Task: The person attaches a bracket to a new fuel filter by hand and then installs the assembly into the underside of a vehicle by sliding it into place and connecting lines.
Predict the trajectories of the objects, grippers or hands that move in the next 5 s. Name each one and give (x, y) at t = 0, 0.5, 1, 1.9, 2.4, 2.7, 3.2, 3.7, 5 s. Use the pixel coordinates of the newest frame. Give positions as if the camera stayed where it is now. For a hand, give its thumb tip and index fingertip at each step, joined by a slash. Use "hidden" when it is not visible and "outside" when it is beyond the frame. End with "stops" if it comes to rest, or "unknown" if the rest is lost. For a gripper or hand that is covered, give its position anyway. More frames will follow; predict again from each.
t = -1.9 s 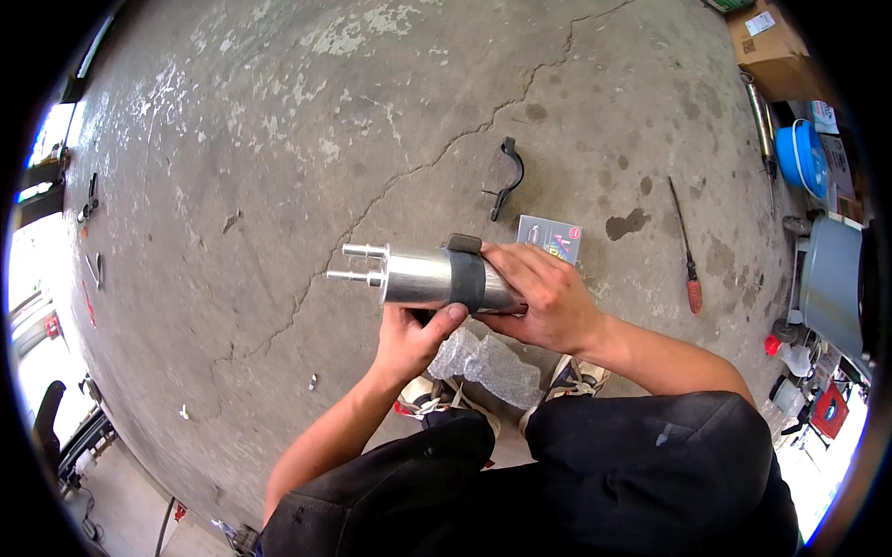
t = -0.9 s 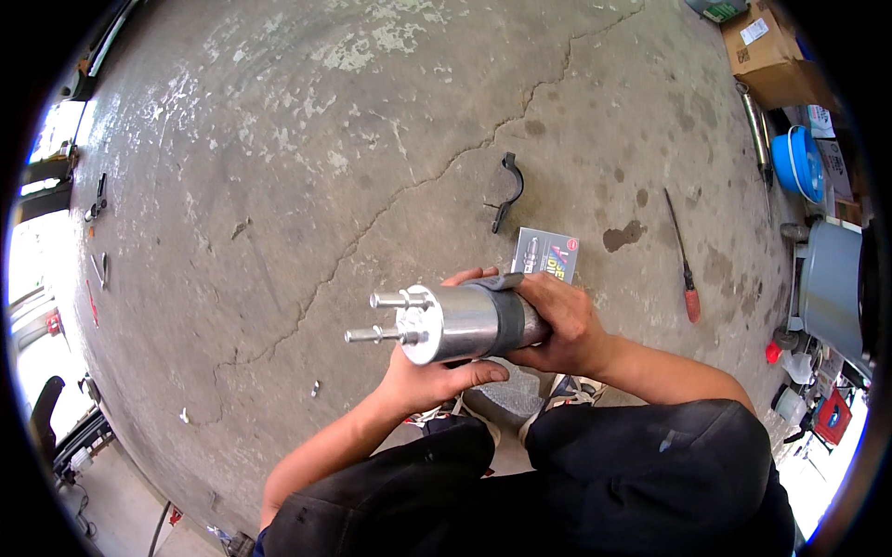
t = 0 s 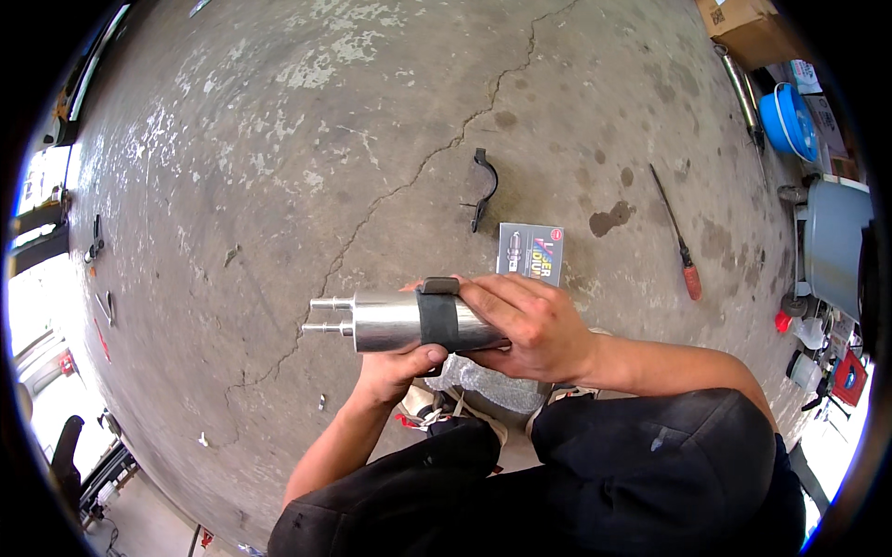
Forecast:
silver fuel filter: (422, 322) (423, 326) (429, 323) (430, 311) (412, 293) (385, 283) (393, 312) (430, 308) (417, 285)
black curved bracket clamp: (488, 188) (488, 188) (488, 188) (488, 188) (494, 178) (494, 231) (498, 232) (480, 219) (437, 303)
left hand: (442, 353)/(429, 288) (445, 363)/(424, 284) (448, 352)/(427, 292) (428, 323)/(432, 302) (397, 300)/(415, 282) (418, 291)/(389, 259) (451, 319)/(359, 262) (459, 316)/(396, 271) (431, 298)/(447, 281)
right hand: (477, 348)/(459, 281) (479, 350)/(461, 281) (477, 351)/(460, 285) (475, 324)/(465, 268) (519, 180)/(506, 171) (547, 212)/(495, 213) (552, 179)/(509, 229) (518, 250)/(512, 246) (486, 324)/(441, 260)

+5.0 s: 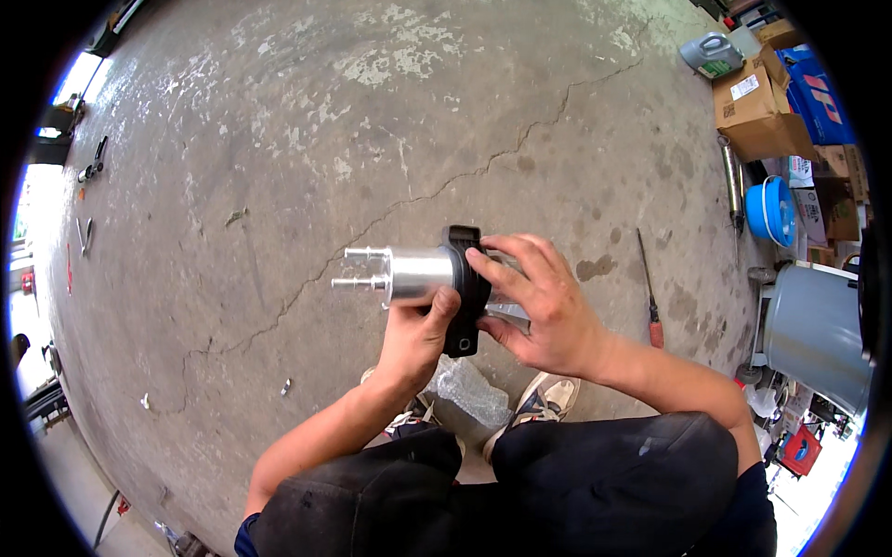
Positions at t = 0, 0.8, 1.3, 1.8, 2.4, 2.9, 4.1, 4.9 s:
silver fuel filter: (439, 277) (510, 293) (514, 285) (511, 290) (543, 275) (550, 313) (512, 357) (509, 357)
black curved bracket clamp: (468, 288) (513, 336) (507, 327) (505, 326) (500, 311) (490, 337) (512, 332) (499, 334)
left hand: (452, 290)/(458, 284) (494, 357)/(474, 277) (486, 338)/(471, 296) (485, 343)/(470, 304) (497, 323)/(467, 265) (501, 345)/(481, 301) (493, 339)/(492, 310) (480, 315)/(478, 310)
right hand: (492, 323)/(475, 256) (515, 337)/(516, 263) (511, 329)/(521, 251) (515, 346)/(510, 270) (513, 337)/(526, 261) (504, 363)/(532, 267) (511, 336)/(507, 287) (501, 320)/(501, 300)

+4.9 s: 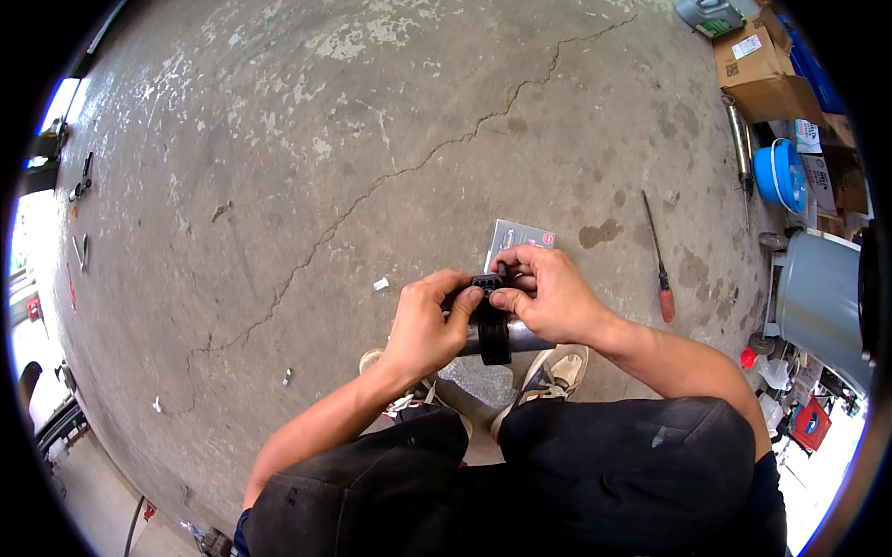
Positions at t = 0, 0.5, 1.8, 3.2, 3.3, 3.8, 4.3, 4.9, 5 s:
silver fuel filter: (507, 336) (486, 305) (397, 334) (442, 385) (434, 386) (327, 532) hidden hidden hidden
black curved bracket clamp: (492, 313) (466, 308) (413, 372) (415, 357) (406, 357) (280, 514) hidden hidden hidden
gray spark plug box: (520, 244) (520, 244) (520, 244) (495, 307) (490, 303) (263, 431) hidden (101, 524) (99, 521)
left hand: (473, 291)/(471, 286) (428, 262)/(450, 272) (421, 272)/(468, 288) (396, 303)/(441, 313) (387, 305)/(439, 314) (195, 394)/(305, 376) unknown
right hand: (497, 295)/(496, 274) (542, 272)/(530, 235) (529, 287)/(525, 235) (650, 283)/(672, 276) (655, 298)/(671, 296) (617, 347)/(596, 295) unknown

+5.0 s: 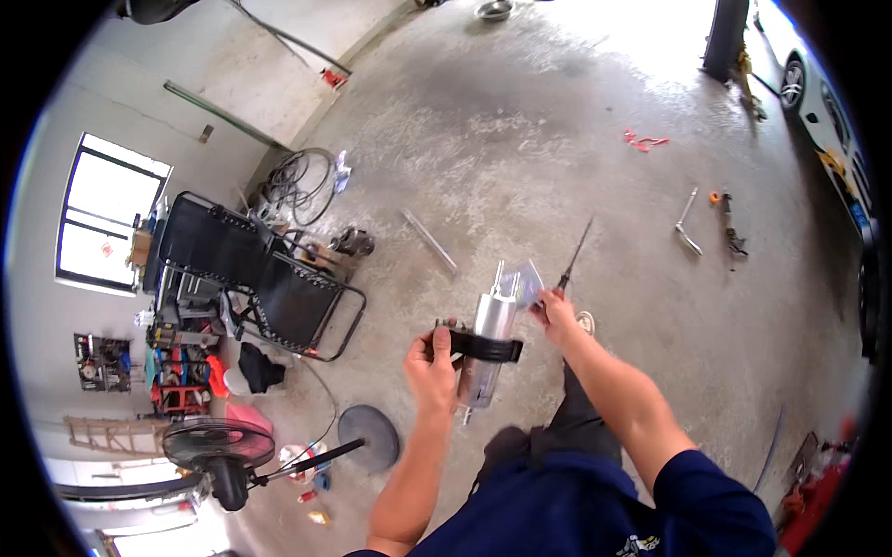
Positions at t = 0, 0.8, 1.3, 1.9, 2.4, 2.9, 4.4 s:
silver fuel filter: (486, 348) (502, 56) (494, 37) (521, 17) (511, 29) (536, 38) outside
black curved bracket clamp: (484, 347) (477, 61) (512, 36) (495, 29) (504, 36) (529, 39) outside
gray spark plug box: (524, 285) (433, 45) hidden hidden hidden hidden hidden
long red-handled screwdriver: (571, 265) (618, 24) outside (617, 6) (614, 9) (617, 32) hidden
left hand: (441, 325)/(448, 329) (484, 82)/(455, 58) (470, 46)/(456, 47) (489, 19)/(479, 15) (478, 31)/(491, 36) (497, 30)/(507, 31) outside
right hand: (538, 286)/(542, 289) (558, 65)/(537, 54) (559, 25)/(537, 56) (542, 34)/(545, 32) (529, 30)/(535, 27) (567, 45)/(561, 48) (676, 169)/(679, 175)

